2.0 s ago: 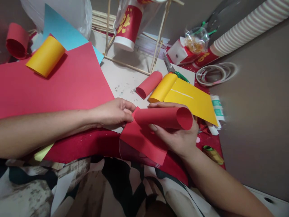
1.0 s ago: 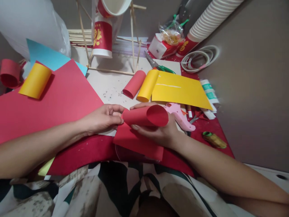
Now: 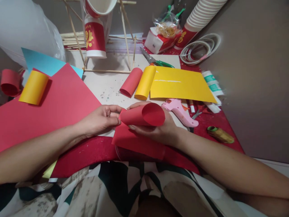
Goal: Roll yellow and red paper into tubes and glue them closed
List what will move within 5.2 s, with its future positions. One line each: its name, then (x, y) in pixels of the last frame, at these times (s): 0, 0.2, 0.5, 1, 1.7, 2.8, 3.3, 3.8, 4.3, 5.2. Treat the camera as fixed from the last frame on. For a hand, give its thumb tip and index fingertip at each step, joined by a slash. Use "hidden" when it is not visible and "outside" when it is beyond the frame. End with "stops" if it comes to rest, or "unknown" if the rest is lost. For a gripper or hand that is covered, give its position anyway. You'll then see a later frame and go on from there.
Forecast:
long red paper tube: (143, 115) (145, 113) (146, 111) (159, 92) (146, 122) (131, 109) (132, 113) (132, 124) (130, 119) (128, 104)
yellow paper sheet: (182, 85) (182, 85) (182, 85) (182, 85) (182, 85) (176, 82) (192, 74) (130, 87) (11, 110) (11, 110)
pink hot glue gun: (180, 112) (180, 112) (180, 112) (180, 112) (180, 112) (180, 112) (180, 112) (180, 112) (185, 109) (197, 101)
left hand: (125, 123)/(129, 115) (125, 123)/(130, 115) (124, 123)/(129, 115) (126, 125)/(127, 118) (126, 124)/(130, 97) (119, 104)/(118, 109) (120, 106)/(119, 111) (120, 114)/(122, 114) (118, 107)/(118, 111) (115, 99)/(116, 101)
right hand: (129, 127)/(129, 112) (130, 124)/(132, 111) (131, 123)/(133, 110) (147, 103)/(148, 96) (152, 127)/(139, 127) (194, 96)/(192, 84) (243, 68)/(241, 59) unknown

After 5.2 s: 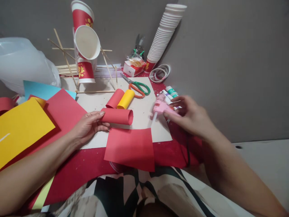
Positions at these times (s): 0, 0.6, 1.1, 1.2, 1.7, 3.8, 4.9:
long red paper tube: (117, 116) (114, 112) (116, 117) (119, 118) (121, 128) (111, 126) (111, 126)
pink hot glue gun: (164, 108) (175, 97) (156, 105) (154, 106) (153, 111) (157, 141) (156, 140)
left hand: (106, 113)/(108, 115) (102, 110)/(103, 113) (105, 111)/(104, 116) (108, 113)/(105, 118) (122, 142)/(118, 109) (117, 135)/(115, 118) (117, 135)/(116, 119)
right hand: (165, 112)/(172, 103) (155, 107)/(161, 113) (136, 115)/(142, 116) (133, 119)/(139, 118) (138, 123)/(140, 121) (147, 149)/(138, 146) (141, 148)/(144, 145)

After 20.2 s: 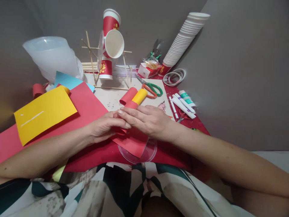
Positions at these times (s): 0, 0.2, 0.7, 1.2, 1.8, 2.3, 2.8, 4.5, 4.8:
long red paper tube: (127, 113) (134, 116) (138, 105) (133, 109) (130, 110) (130, 112) hidden (131, 109) (127, 102)
small red paper sheet: (132, 142) (132, 142) (128, 135) (127, 136) (126, 135) (127, 136) (127, 136) (129, 132) (128, 131)
left hand: (132, 128)/(131, 123) (131, 112)/(132, 113) (117, 120)/(116, 123) (119, 118)/(121, 120) (118, 117)/(122, 121) (118, 117)/(121, 120) (118, 118)/(122, 121) (120, 120)/(127, 114) (118, 117)/(124, 113)
right hand: (131, 120)/(117, 115) (136, 116)/(128, 103) (133, 113)/(148, 79) (129, 120)/(143, 89) (127, 119)/(138, 93) (127, 122)/(137, 94) unknown

